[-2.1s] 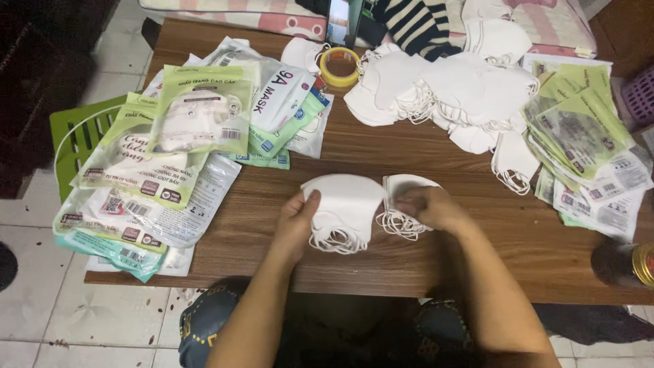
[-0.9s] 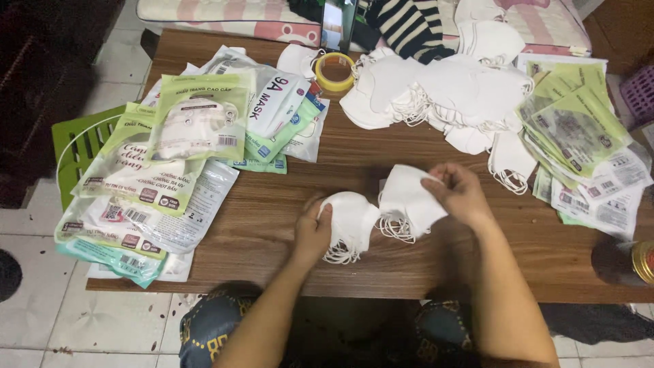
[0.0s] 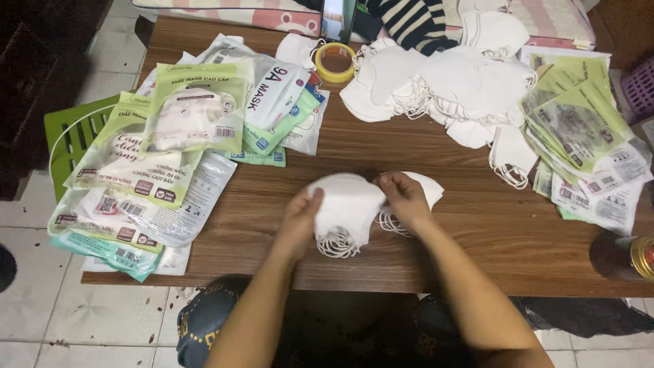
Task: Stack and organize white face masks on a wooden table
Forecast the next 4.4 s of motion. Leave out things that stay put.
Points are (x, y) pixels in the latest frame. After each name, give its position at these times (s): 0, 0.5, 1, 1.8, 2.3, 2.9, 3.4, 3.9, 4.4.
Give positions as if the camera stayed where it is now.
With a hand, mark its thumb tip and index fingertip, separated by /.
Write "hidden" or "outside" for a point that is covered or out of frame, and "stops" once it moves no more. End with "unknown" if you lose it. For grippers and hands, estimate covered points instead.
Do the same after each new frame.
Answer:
stack of white face masks: (345, 204) (316, 185) (319, 188) (335, 199) (355, 216) (353, 218) (351, 212) (343, 204) (336, 200)
small bundle of white face masks: hidden (347, 219) (388, 212) (419, 194) stops
left hand: (319, 189)/(329, 190) (285, 177)/(293, 169) (287, 180)/(295, 173) (309, 186)/(314, 184) (335, 198)/(342, 196) (341, 203)/(345, 199) (341, 206)/(336, 197) (331, 200)/(325, 190) (321, 196)/(320, 188)
right hand: (379, 179)/(376, 184) (346, 229)/(350, 193) (386, 211)/(390, 190) (425, 185)/(426, 175) (371, 205)/(370, 198) (361, 205)/(368, 186) (366, 203)/(367, 192) (413, 200)/(419, 177) (422, 176)/(426, 172)

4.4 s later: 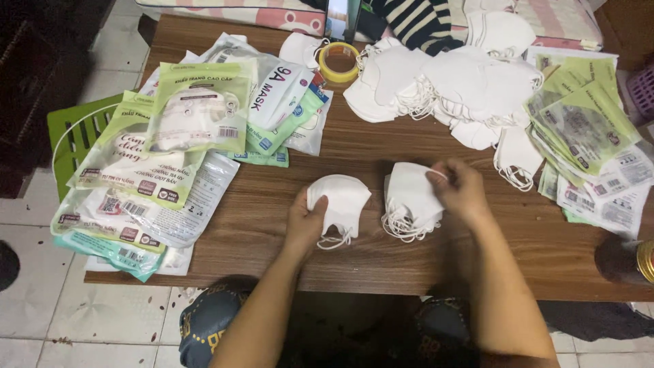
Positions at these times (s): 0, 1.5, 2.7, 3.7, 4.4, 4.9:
stack of white face masks: (339, 200) (347, 205) (355, 219) (355, 208) (351, 207) (348, 206)
left hand: (324, 196)/(323, 188) (323, 190)/(325, 188) (335, 195)/(347, 192) (340, 209)/(341, 183) (335, 206)/(343, 189) (335, 204)/(341, 188)
right hand: (426, 177)/(431, 173) (410, 202)/(419, 176) (369, 206)/(371, 197) (400, 180)/(398, 175) (413, 204)/(423, 179) (426, 181)/(428, 176)

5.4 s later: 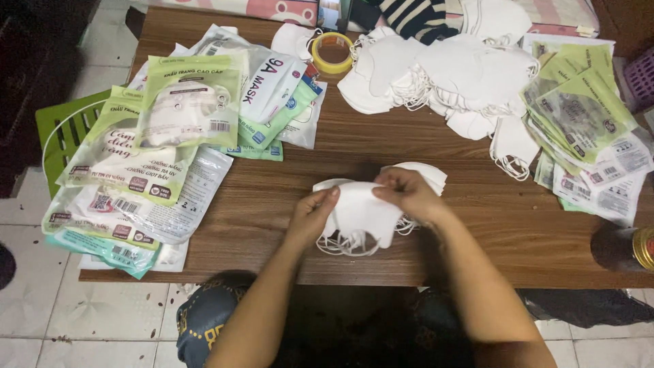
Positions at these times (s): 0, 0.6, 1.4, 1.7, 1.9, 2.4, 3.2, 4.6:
white face mask: hidden hidden (404, 183) (399, 193) (369, 210) (362, 215) hidden hidden
left hand: (339, 195)/(341, 193) (334, 193)/(337, 194) (324, 188)/(329, 187) (330, 193)/(334, 190) (334, 193)/(343, 195) (340, 198)/(348, 197) (332, 193)/(340, 190) (338, 196)/(349, 202)
right hand: (374, 196)/(374, 185) (408, 194)/(415, 172) (415, 176)/(419, 168) (408, 177)/(410, 168) (382, 194)/(384, 185) (370, 199)/(373, 190) (408, 193)/(413, 174) (372, 203)/(375, 194)

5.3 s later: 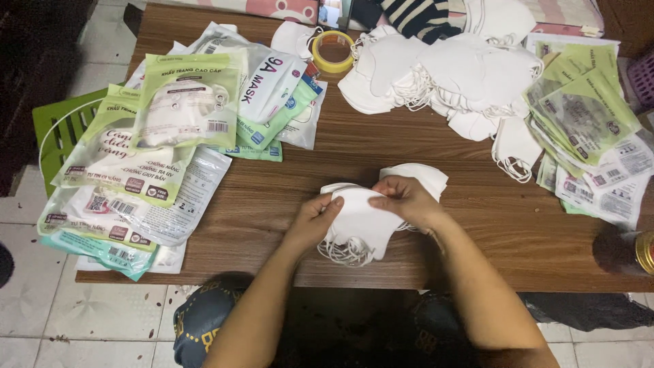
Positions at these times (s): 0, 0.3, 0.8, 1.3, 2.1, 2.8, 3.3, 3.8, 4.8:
stack of white face masks: (358, 216) (345, 206) (345, 206) (340, 203) (358, 215) (353, 212) (354, 212) (345, 212) (361, 218)
white face mask: hidden hidden (403, 186) (407, 177) (363, 214) hidden hidden hidden hidden
white face mask: hidden hidden hidden hidden hidden hidden (407, 186) (391, 209) (365, 218)
left hand: (341, 201)/(350, 202) (325, 193)/(334, 193) (326, 191)/(334, 191) (326, 190)/(334, 190) (341, 201)/(349, 204) (338, 198)/(343, 197) (335, 196)/(340, 194) (340, 198)/(345, 199) (349, 210)/(352, 207)
right hand: (370, 203)/(373, 194) (408, 191)/(411, 171) (410, 195)/(414, 173) (417, 177)/(422, 170) (370, 207)/(372, 199) (411, 190)/(418, 172) (416, 185)/(424, 169) (389, 196)/(388, 192) (408, 185)/(407, 172)

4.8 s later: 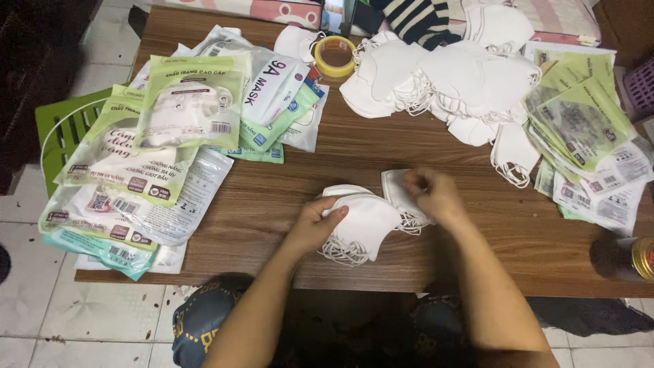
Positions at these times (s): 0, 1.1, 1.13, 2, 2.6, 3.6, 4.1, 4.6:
stack of white face masks: (362, 221) (351, 212) (350, 212) (363, 218) (338, 190) (352, 213) (364, 218) (359, 216)
white face mask: hidden (411, 202) (405, 203) (366, 218) hidden hidden hidden hidden
left hand: (350, 212)/(353, 209) (338, 197)/(343, 193) (338, 198)/(343, 194) (349, 205)/(353, 202) (312, 182)/(314, 173) (336, 199)/(341, 190) (345, 205)/(350, 196) (343, 205)/(346, 191)
right hand: (408, 189)/(407, 176) (420, 186)/(424, 178) (413, 190)/(417, 181) (371, 203)/(375, 197) (410, 196)/(419, 170) (383, 202)/(384, 194) (372, 208)/(375, 199) (368, 220)/(370, 201)

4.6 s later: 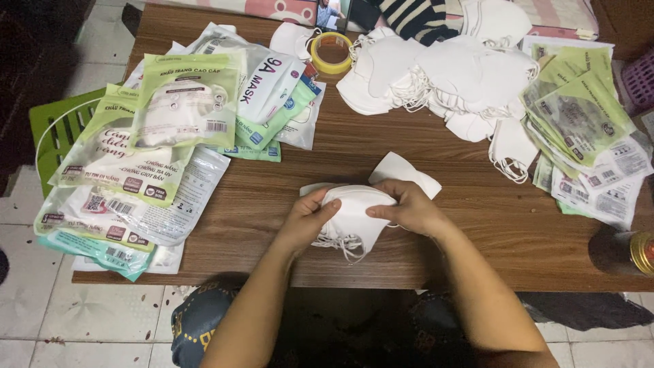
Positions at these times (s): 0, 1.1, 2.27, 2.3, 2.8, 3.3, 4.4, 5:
stack of white face masks: (357, 214) (328, 186) (356, 213) (355, 213) (357, 212) (316, 175) (333, 195) (338, 198)
left hand: (340, 202)/(343, 189) (314, 189)/(309, 174) (345, 208)/(344, 192) (346, 208)/(344, 192) (342, 204)/(345, 190) (300, 180)/(295, 169) (321, 193)/(316, 183) (326, 197)/(323, 183)
right hand: (366, 217)/(368, 199) (402, 186)/(415, 162) (366, 200)/(368, 192) (366, 200)/(368, 191) (364, 198)/(370, 190) (374, 192)/(377, 183) (418, 194)/(423, 169) (418, 181)/(419, 174)

